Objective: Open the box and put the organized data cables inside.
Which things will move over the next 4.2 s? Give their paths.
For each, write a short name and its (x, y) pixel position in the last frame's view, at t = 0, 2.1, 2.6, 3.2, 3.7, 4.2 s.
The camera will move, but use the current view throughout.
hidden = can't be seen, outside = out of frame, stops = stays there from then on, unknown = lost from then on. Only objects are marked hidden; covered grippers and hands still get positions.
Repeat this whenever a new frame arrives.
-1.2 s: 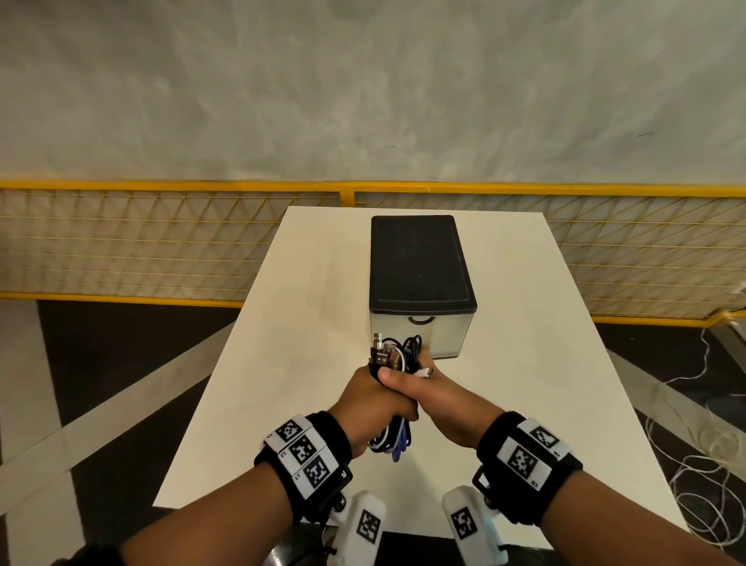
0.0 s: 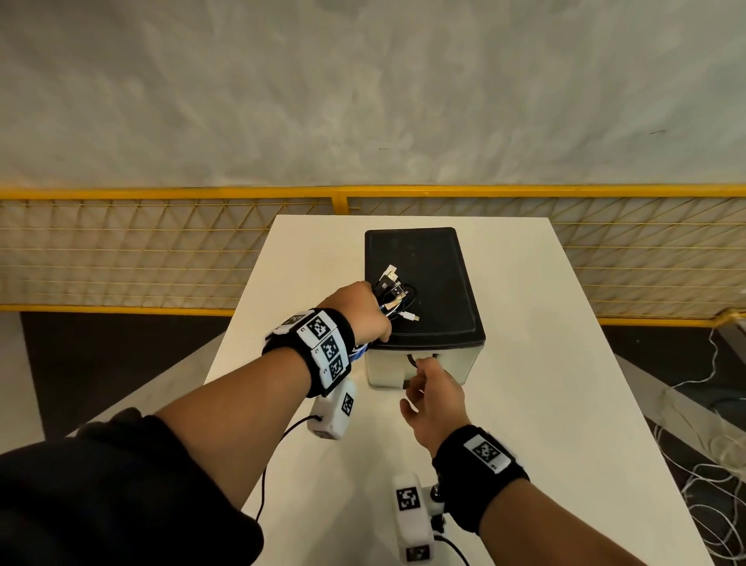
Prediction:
bundle of data cables: (388, 306) hidden hidden (438, 400) (438, 400) hidden
translucent white box drawer with black handle: (420, 365) hidden hidden hidden (435, 406) (432, 363)

